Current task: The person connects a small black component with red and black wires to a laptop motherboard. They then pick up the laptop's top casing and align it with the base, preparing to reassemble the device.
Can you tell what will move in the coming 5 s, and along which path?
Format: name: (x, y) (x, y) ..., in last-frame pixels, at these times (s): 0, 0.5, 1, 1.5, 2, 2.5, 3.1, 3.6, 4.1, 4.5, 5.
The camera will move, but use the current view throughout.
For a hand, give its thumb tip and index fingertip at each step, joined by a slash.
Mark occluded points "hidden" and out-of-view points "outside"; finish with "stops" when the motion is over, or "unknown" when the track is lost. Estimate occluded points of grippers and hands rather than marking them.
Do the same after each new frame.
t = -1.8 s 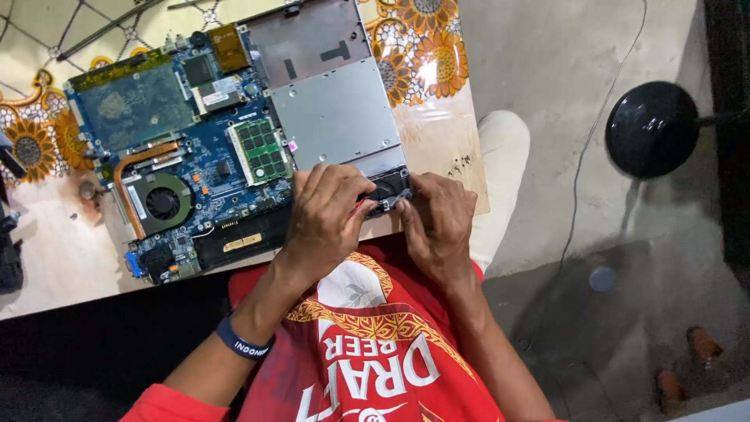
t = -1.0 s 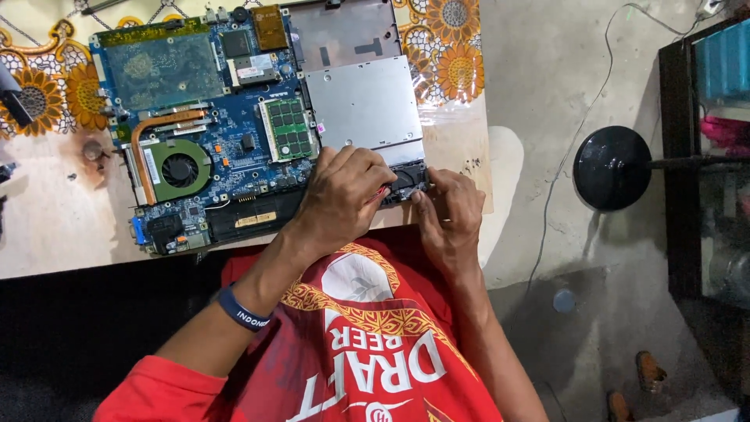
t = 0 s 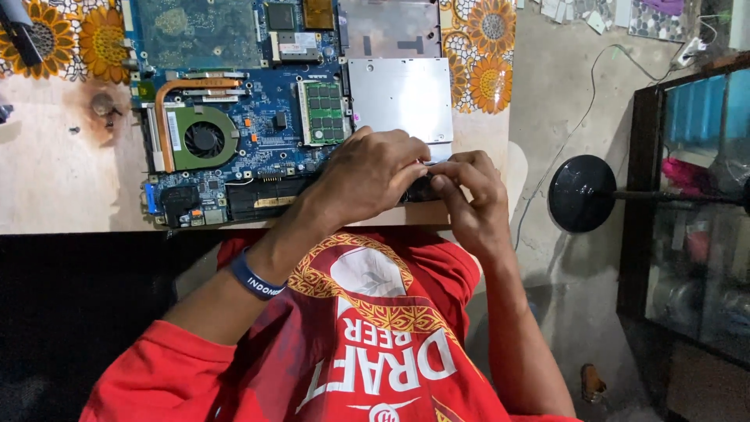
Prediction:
small black connector with red and black wires: (427, 169) (427, 173) (406, 177) (413, 197) (411, 216) (408, 224) (417, 214) (418, 202) (431, 182) (433, 189) (437, 187)
left hand: (425, 168)/(428, 156) (424, 171)/(423, 162) (400, 177)/(406, 177) (407, 200)/(413, 201) (401, 208)/(399, 210) (398, 219)/(395, 220) (419, 222)/(406, 214) (419, 211)/(429, 192) (428, 184)/(432, 173) (428, 191)/(434, 182) (432, 191)/(438, 179)
right hand: (435, 180)/(429, 171) (439, 174)/(435, 179) (472, 208)/(458, 207) (429, 211)/(420, 202) (423, 214)/(414, 202) (413, 232)/(409, 220) (425, 225)/(418, 213) (424, 205)/(416, 208) (446, 212)/(437, 206) (465, 211)/(458, 205) (482, 206)/(482, 198)

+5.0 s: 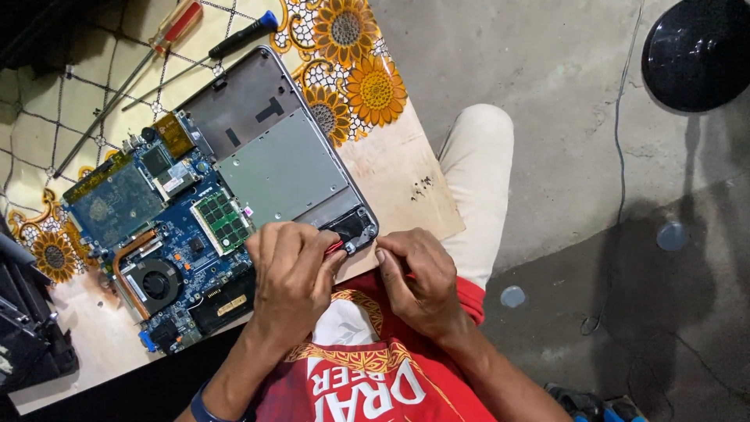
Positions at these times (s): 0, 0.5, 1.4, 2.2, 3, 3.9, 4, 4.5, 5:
small black connector with red and black wires: (340, 245) (342, 247) (352, 246) (353, 247) (343, 248) (353, 257) (351, 263) (349, 266) (340, 249)
left hand: (339, 249)/(333, 239) (343, 250)/(334, 237) (340, 250)/(331, 241) (340, 249)/(329, 235) (332, 262)/(322, 256) (314, 285)/(322, 269) (320, 283)/(325, 265) (319, 290)/(321, 271) (325, 259)/(323, 252)
right hand: (381, 254)/(379, 245) (367, 252)/(363, 239) (368, 245)/(366, 226) (365, 246)/(364, 227) (335, 260)/(332, 241) (336, 277)/(332, 256) (333, 282)/(324, 265) (337, 279)/(333, 259) (372, 266)/(374, 250)

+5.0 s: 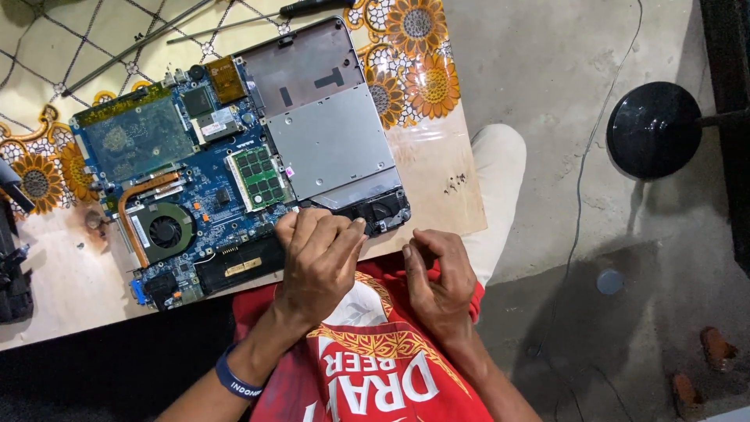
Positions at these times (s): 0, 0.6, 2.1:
open laptop base with blue motherboard: (240, 164) (240, 164) (262, 161)
left hand: (363, 232)/(364, 224) (326, 248)/(324, 230) (98, 225)/(141, 244)
right hand: (409, 246)/(416, 230) (400, 220)/(392, 204) (404, 189)/(404, 182)

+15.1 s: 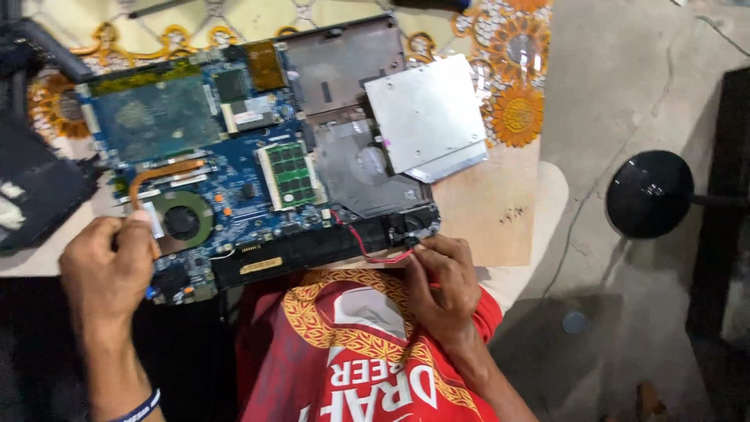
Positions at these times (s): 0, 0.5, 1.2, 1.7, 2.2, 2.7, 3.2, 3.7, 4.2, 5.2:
small black connector with red and black wires: (414, 246) (408, 241) (404, 234) (404, 242) (409, 239) (410, 230) (411, 218) (416, 224) (412, 228) (408, 246)
left hand: (140, 218)/(147, 250) (157, 215)/(131, 256) (405, 244)/(393, 229) (405, 249)/(398, 243) (397, 246)/(408, 234) (398, 232)/(410, 217) (412, 218)/(414, 205) (414, 224)/(416, 214) (410, 230)/(413, 217) (404, 249)/(411, 246)
right hand: (408, 258)/(419, 253) (408, 247)/(412, 244) (411, 245)/(413, 238) (411, 250)/(412, 237) (412, 241)/(417, 237) (435, 243)/(442, 237) (436, 237)/(443, 219) (439, 233)/(445, 218) (434, 241)/(440, 224) (420, 252)/(419, 234)

